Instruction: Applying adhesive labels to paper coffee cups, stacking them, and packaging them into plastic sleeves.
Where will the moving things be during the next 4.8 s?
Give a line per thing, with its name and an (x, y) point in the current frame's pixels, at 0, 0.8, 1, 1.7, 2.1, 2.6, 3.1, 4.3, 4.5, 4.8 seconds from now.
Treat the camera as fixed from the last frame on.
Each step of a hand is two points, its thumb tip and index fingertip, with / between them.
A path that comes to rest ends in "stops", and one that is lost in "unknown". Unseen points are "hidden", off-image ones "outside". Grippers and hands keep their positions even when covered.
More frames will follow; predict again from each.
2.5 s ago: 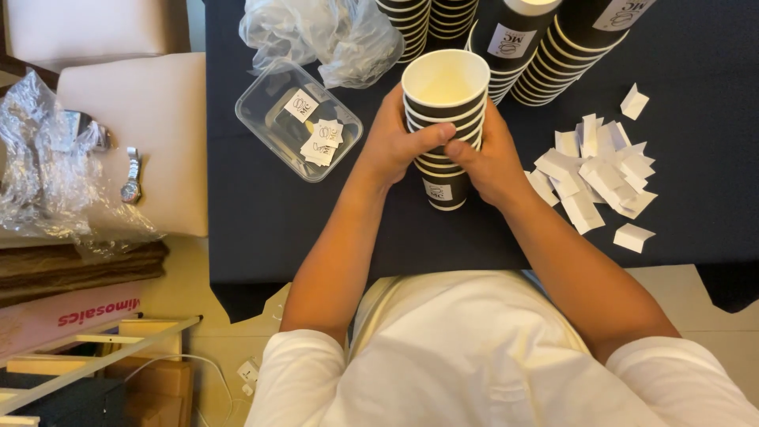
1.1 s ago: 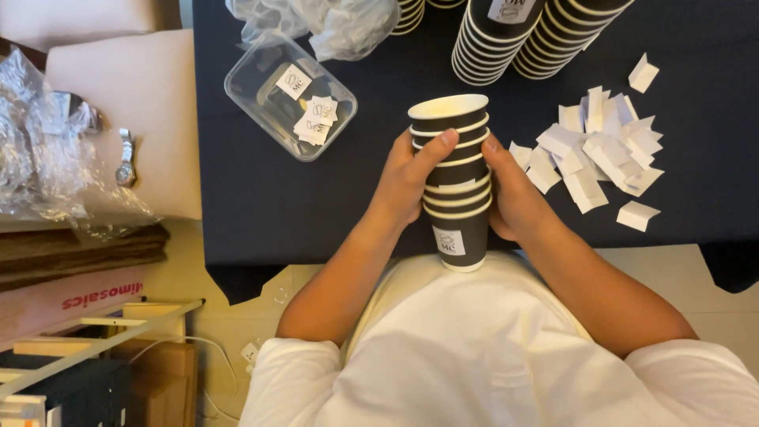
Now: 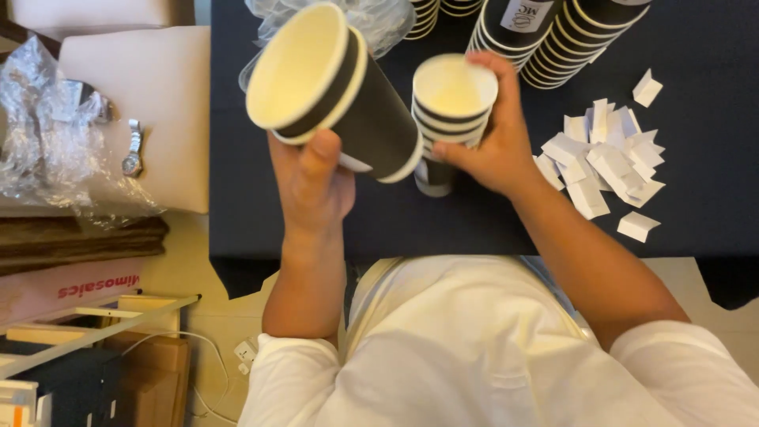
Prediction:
stack of black paper cups: (451, 121) (423, 61) (423, 61) (423, 61) (423, 61) (423, 61) (423, 61) (423, 61) (423, 61) (420, 46)
pair of nested black paper cups: (338, 95) (484, 189) (465, 169) (465, 124) (469, 121) (476, 116) (476, 116) hidden hidden hidden
stack of black paper cups: (512, 30) (512, 30) (509, 37) (520, 44) (573, 88) (444, 172) (397, 172) (360, 138) (375, 155) (422, 158)
left hand: (327, 136)/(305, 53) (498, 226)/(480, 149) (479, 202)/(452, 133) (441, 170)/(427, 125) (485, 220)/(451, 165) (439, 204)/(419, 132) (446, 230)/(417, 154) (410, 192)/(375, 141) (423, 219)/(394, 157) (457, 207)/(409, 131)
right hand: (435, 148)/(475, 61) (526, 16)/outside (502, 24)/outside (504, 52)/outside (611, 118)/(617, 104) (620, 240)/(498, 171) (444, 262)/(454, 183) (564, 77)/(699, 18) (424, 42)/outside (405, 96)/outside

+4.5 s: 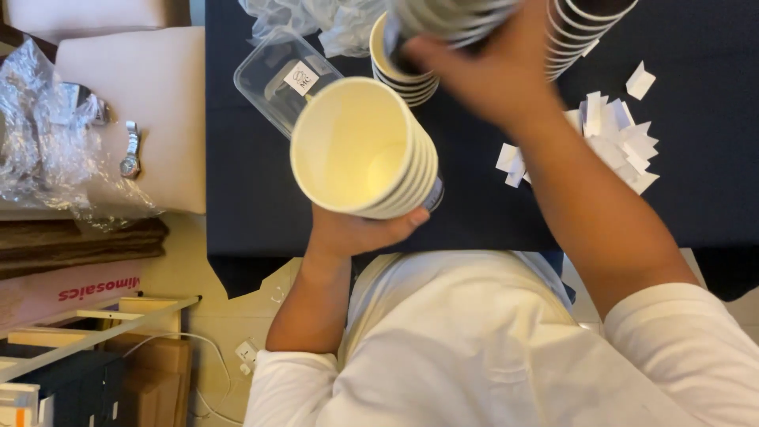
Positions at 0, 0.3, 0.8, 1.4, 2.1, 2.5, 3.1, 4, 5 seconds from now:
stack of black paper cups: (400, 69) (407, 41) (406, 45) (410, 39) (364, 88) stops
stack of black paper cups: (368, 151) (413, 151) (480, 129) (496, 97) (485, 141) (494, 186) (483, 120) (485, 75) (485, 75)
stack of black paper cups: (581, 30) (581, 30) (581, 30) (581, 30) (581, 30) (581, 30) (581, 30) (634, 125) (579, 165)
left hand: (416, 213)/(386, 152) (450, 200)/(401, 126) (485, 177)/(446, 93) (446, 92)/(374, 20) (464, 243)/(430, 202) (483, 167)/(479, 135) (509, 162)/(448, 96) (551, 203)/(544, 155) (583, 168)/(576, 130)
right hand: (413, 39)/outside (396, 92)/outside (465, 195)/(497, 97) (465, 148)/(501, 80) (473, 187)/(475, 125) (485, 219)/(478, 173) (491, 168)/(500, 111) (591, 158)/(656, 124) (563, 188)/(534, 157)

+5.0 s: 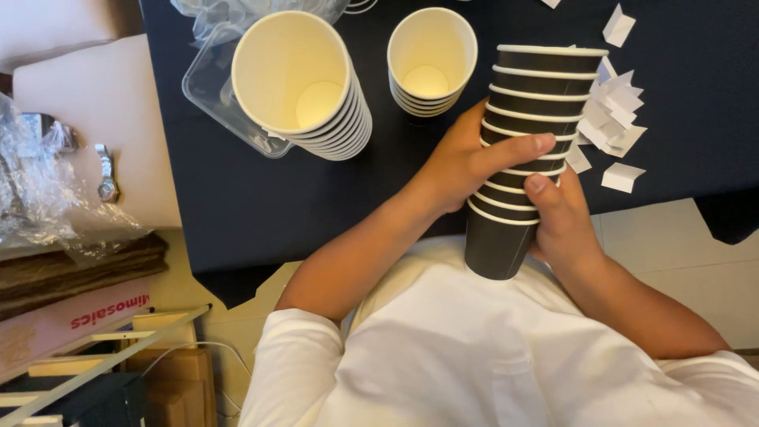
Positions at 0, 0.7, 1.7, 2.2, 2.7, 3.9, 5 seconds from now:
stack of black paper cups: (431, 63) (431, 63) (431, 63) (400, 64) (413, 60) (420, 59) (507, 135)
stack of black paper cups: (528, 160) (363, 102) (401, 175) (419, 223) (405, 186) (408, 174) (429, 160)
left hand: (550, 147)/(543, 103) (477, 173)/(403, 68) (439, 233)/(392, 140) (432, 270)/(416, 176) (428, 235)/(398, 151) (433, 211)/(391, 135) (441, 179)/(413, 125)
right hand: (533, 170)/(501, 137) (547, 171)/(490, 139) (626, 126)/(616, 93) (425, 55)/outside (441, 69)/outside (416, 113)/(440, 7) (507, 154)/(487, 115)

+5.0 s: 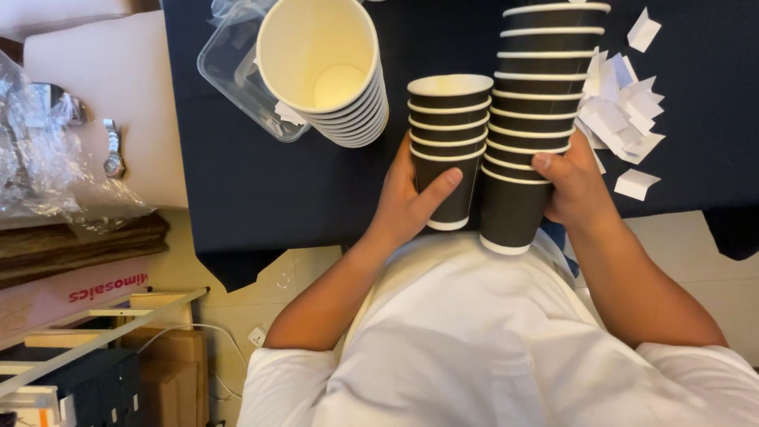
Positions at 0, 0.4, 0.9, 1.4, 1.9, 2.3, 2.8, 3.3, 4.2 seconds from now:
stack of black paper cups: (534, 128) (528, 146) (520, 147) (522, 144) (522, 144) (522, 147) (531, 149) (527, 148) (523, 146)
stack of black paper cups: (448, 151) (441, 188) (435, 190) (435, 189) (435, 188) (437, 188) (452, 158) (445, 135) (442, 127)
left hand: (457, 172)/(432, 115) (455, 209)/(435, 159) (449, 211)/(429, 162) (449, 208)/(429, 160) (449, 208)/(431, 163) (451, 209)/(431, 159) (467, 182)/(441, 126) (465, 162)/(437, 106) (459, 151)/(435, 100)
right hand: (528, 150)/(509, 109) (523, 170)/(508, 130) (512, 176)/(497, 138) (511, 170)/(498, 131) (513, 172)/(500, 130) (512, 178)/(510, 122) (518, 185)/(520, 121) (528, 183)/(569, 128) (530, 187)/(570, 146)

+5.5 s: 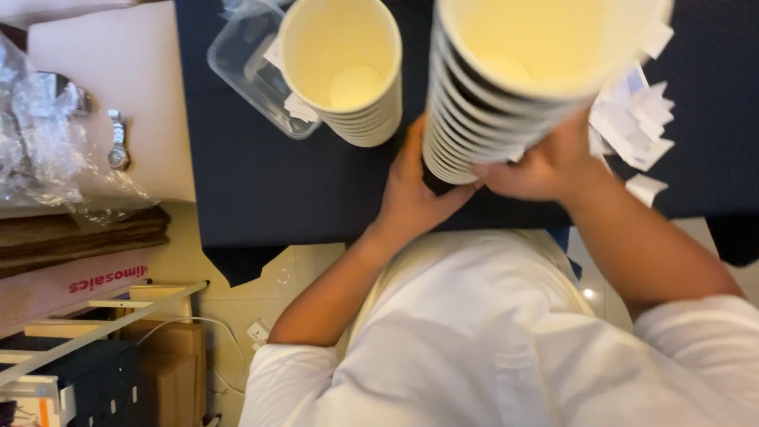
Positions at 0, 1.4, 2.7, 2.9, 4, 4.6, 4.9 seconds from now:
stack of black paper cups: (346, 71) outside (415, 195) (393, 188) (436, 184) (515, 171) (519, 183)
stack of black paper cups: (516, 77) (484, 65) hidden hidden hidden hidden hidden
pile of white label backing papers: (631, 116) (631, 116) (631, 116) (631, 116) (626, 64) (624, 69) (607, 52)
left hand: (477, 181)/(435, 110) (356, 64)/outside (189, 164)/(197, 122) (233, 213)/(194, 177) (281, 189)/(257, 163) (351, 164)/(330, 131) (353, 168)/(328, 133)
right hand: (484, 170)/(573, 81) (486, 180)/(497, 104) (539, 233)/(485, 166) (512, 196)/(459, 137) (567, 100)/(543, 68) (677, 172)/(690, 98) (605, 126)/(620, 46)

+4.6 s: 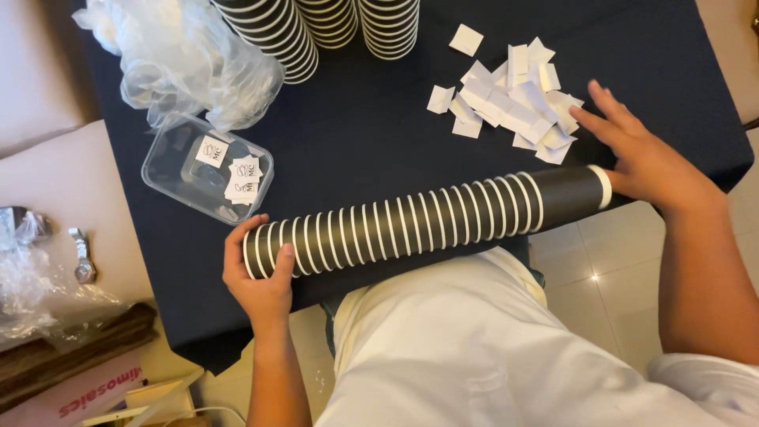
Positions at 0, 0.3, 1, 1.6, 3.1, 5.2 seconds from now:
stack of black paper cups: (427, 221) (432, 232) (430, 177) (387, 187) (439, 171) (412, 239)
pile of white label backing papers: (512, 100) (492, 91) (449, 81) stops
clear plastic sleeve: (190, 59) (190, 59) (190, 59) (225, 151) (468, 179) hidden
left hand: (285, 245)/(260, 219) (288, 248)/(259, 222) (301, 198)/(266, 189) (230, 185)/(203, 188) (349, 205)/(328, 149) (303, 319)/(294, 245)
right hand: (590, 174)/(574, 112) (515, 148)/(502, 82) (472, 171)/(446, 126) (341, 231)/(310, 167) (617, 240)/(577, 234) unknown

